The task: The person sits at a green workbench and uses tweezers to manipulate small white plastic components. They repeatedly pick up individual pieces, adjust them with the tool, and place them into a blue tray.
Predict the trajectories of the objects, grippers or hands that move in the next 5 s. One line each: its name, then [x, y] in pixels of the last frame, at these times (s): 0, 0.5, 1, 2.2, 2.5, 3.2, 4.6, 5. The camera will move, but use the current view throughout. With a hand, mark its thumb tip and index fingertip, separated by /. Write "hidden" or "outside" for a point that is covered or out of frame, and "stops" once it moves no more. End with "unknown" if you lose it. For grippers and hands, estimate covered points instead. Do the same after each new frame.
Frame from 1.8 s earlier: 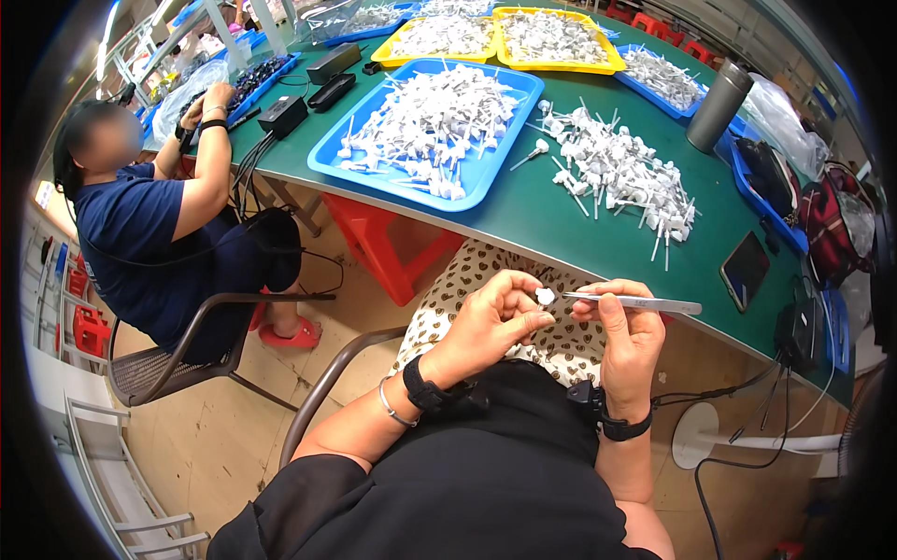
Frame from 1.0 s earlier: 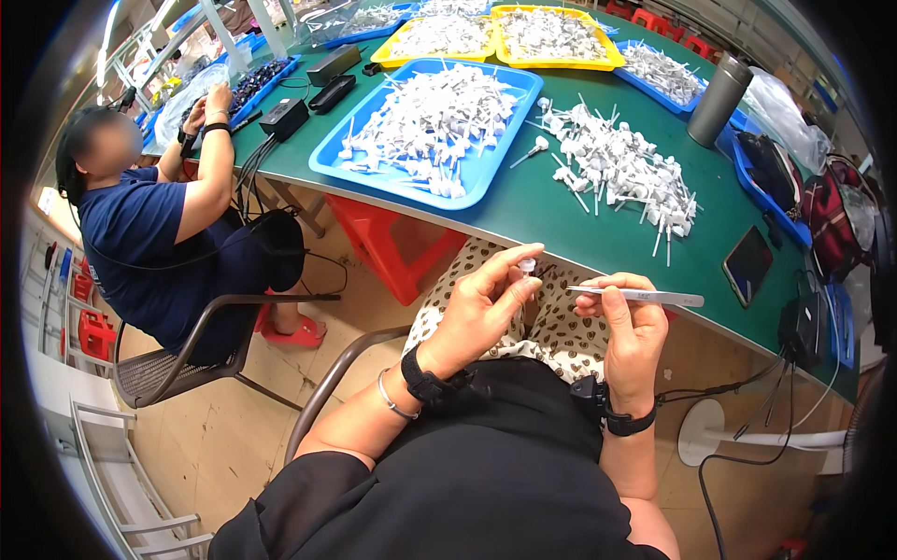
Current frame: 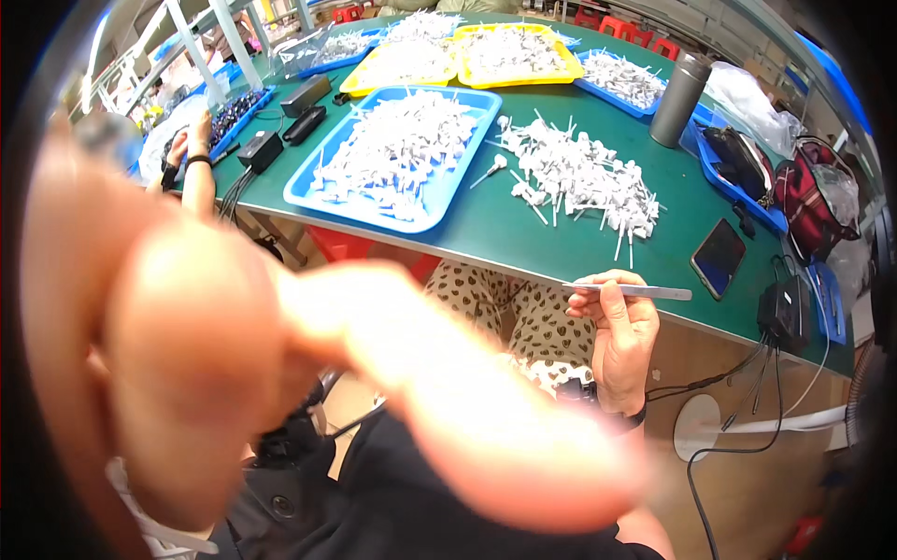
metal tweezers: [629, 290] [634, 289] hidden [643, 289] [651, 289] [639, 291] [609, 289] [609, 287]
white plastic stemmed component: [523, 195] [523, 195] [523, 195] [523, 195] [529, 205] [545, 233] [517, 283] [515, 281]

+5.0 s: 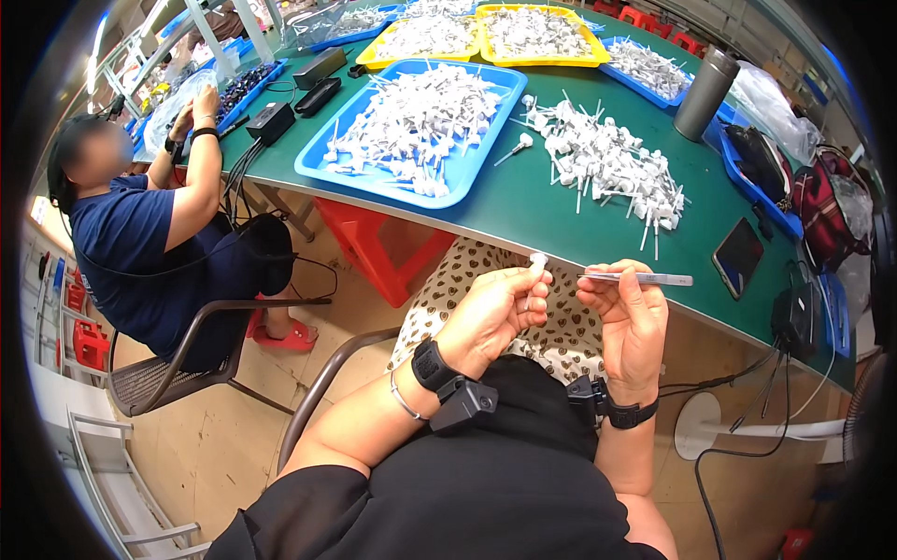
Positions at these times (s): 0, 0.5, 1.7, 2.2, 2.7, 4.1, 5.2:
metal tweezers: [635, 277] [641, 279] [612, 311] [615, 307] [610, 304] [609, 307] [614, 311]
white plastic stemmed component: [537, 265] [535, 275] [538, 300] [538, 303] stops
left hand: [532, 265]/[545, 278] [535, 285]/[547, 286] [535, 308]/[540, 296] [533, 311]/[541, 296] [531, 309]/[539, 298] stops
right hand: [634, 269]/[613, 268] [631, 272]/[616, 263] [565, 301]/[564, 290] [568, 300]/[565, 293] [564, 300]/[559, 295] stops

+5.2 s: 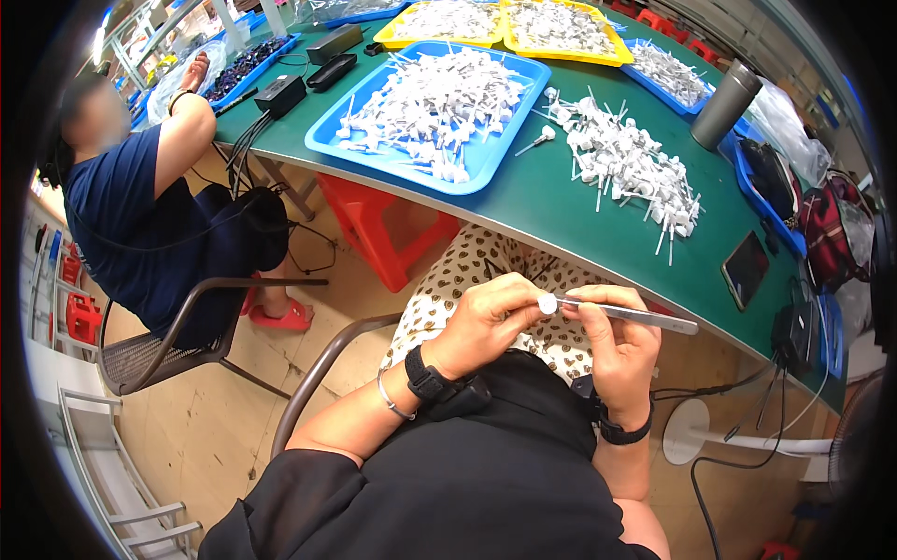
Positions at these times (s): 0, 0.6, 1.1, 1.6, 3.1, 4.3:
metal tweezers: [629, 314] [622, 311] [621, 310] [621, 307] [607, 323] [623, 316]
right hand: [580, 306]/[579, 294] [569, 304]/[569, 295] [571, 301]/[570, 294] [571, 301]/[569, 295] [558, 310]/[560, 305] [573, 307]/[575, 296]

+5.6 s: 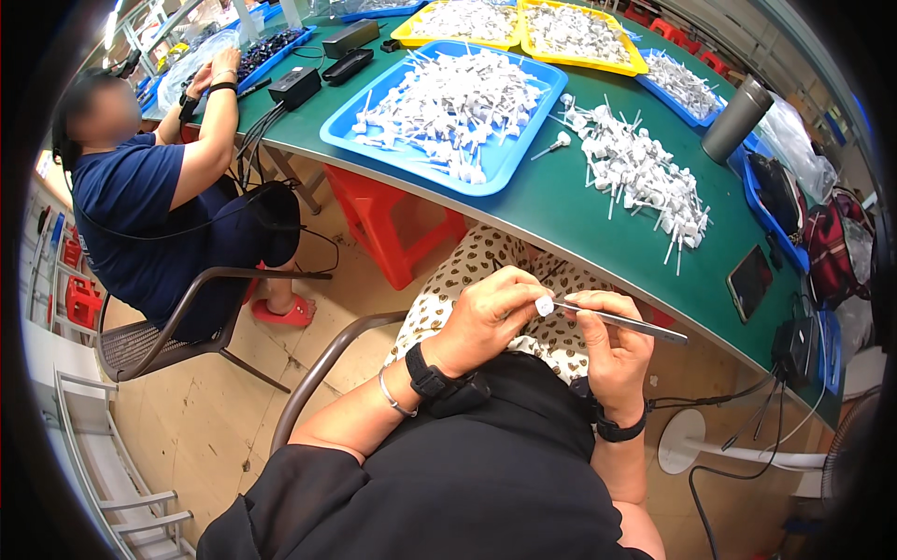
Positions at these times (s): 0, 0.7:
metal tweezers: [622, 321] [688, 312]
left hand: [540, 307]/[548, 292] [452, 109]/[451, 67]
right hand: [577, 313]/[581, 302] [662, 293]/[658, 280]

